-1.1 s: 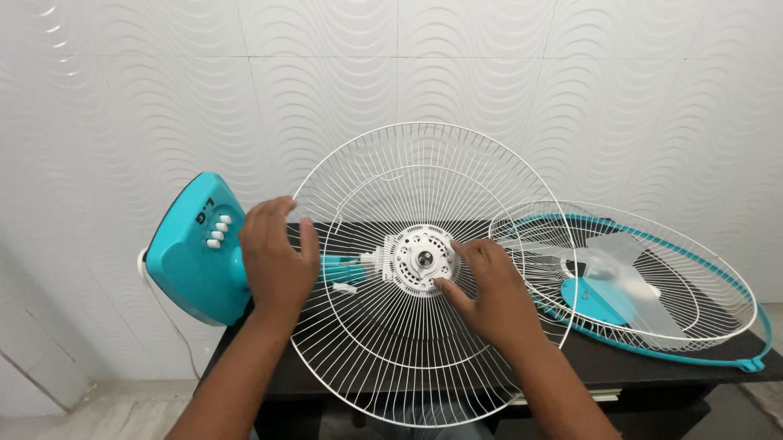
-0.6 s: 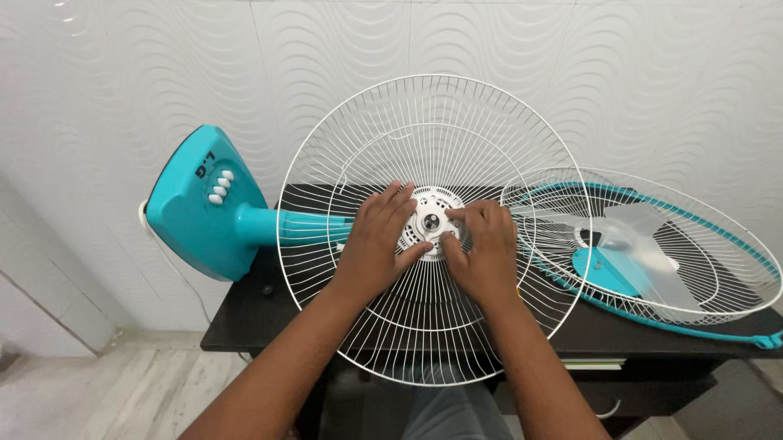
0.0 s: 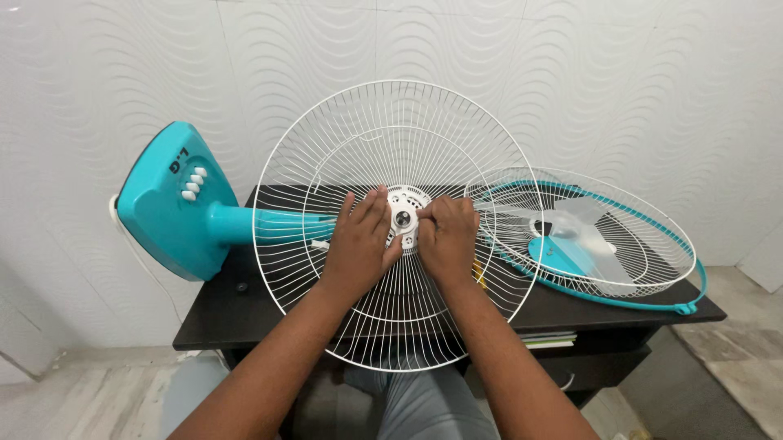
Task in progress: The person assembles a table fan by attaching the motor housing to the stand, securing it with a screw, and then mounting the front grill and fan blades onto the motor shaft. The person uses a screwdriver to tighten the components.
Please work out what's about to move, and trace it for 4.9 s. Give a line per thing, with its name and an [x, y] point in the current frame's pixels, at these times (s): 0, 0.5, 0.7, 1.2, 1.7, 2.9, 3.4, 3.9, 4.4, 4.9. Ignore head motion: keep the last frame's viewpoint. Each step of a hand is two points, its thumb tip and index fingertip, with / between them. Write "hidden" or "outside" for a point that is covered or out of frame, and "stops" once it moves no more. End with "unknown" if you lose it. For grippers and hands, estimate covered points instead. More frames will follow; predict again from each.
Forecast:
white wire rear fan grille: [399, 224] [401, 224] [396, 221] [401, 211] [393, 203] stops
translucent three-blade fan propeller: [568, 227] [568, 227] [568, 227] [568, 227] [568, 227] [568, 227] [568, 227] [568, 222] [565, 216] [626, 148]
left hand: [400, 238]/[387, 206] [398, 237]/[391, 206] [393, 235]/[387, 205] [298, 249]/[275, 217] [279, 249]/[278, 226] [284, 246]/[300, 245] stops
right hand: [425, 220]/[423, 220] [427, 223]/[423, 224] [427, 233]/[417, 218] [488, 297]/[513, 275] [479, 275]/[526, 251] [475, 290]/[490, 273] [509, 286]/[517, 276] [566, 254]/[614, 223] [571, 255]/[602, 217] [601, 212]/[662, 178]

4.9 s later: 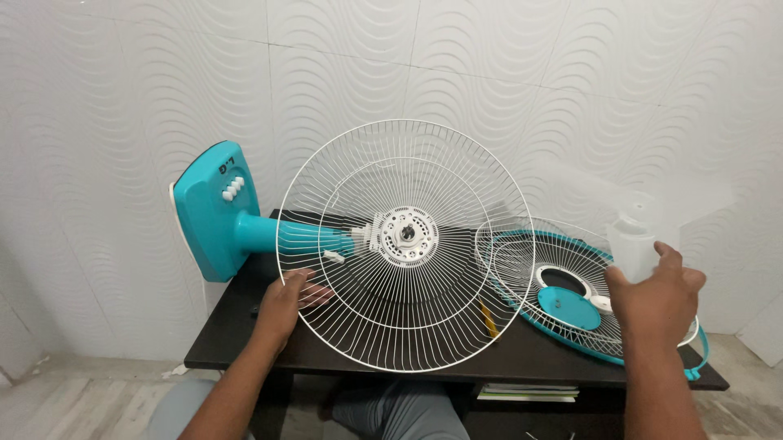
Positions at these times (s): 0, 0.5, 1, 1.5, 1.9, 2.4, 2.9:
translucent three-blade fan propeller: [634, 218] [496, 203] [441, 196] [414, 219] stops
right hand: [609, 274]/[667, 250] [485, 280]/[494, 258] [450, 291]/[467, 257] [414, 299]/[438, 258] stops

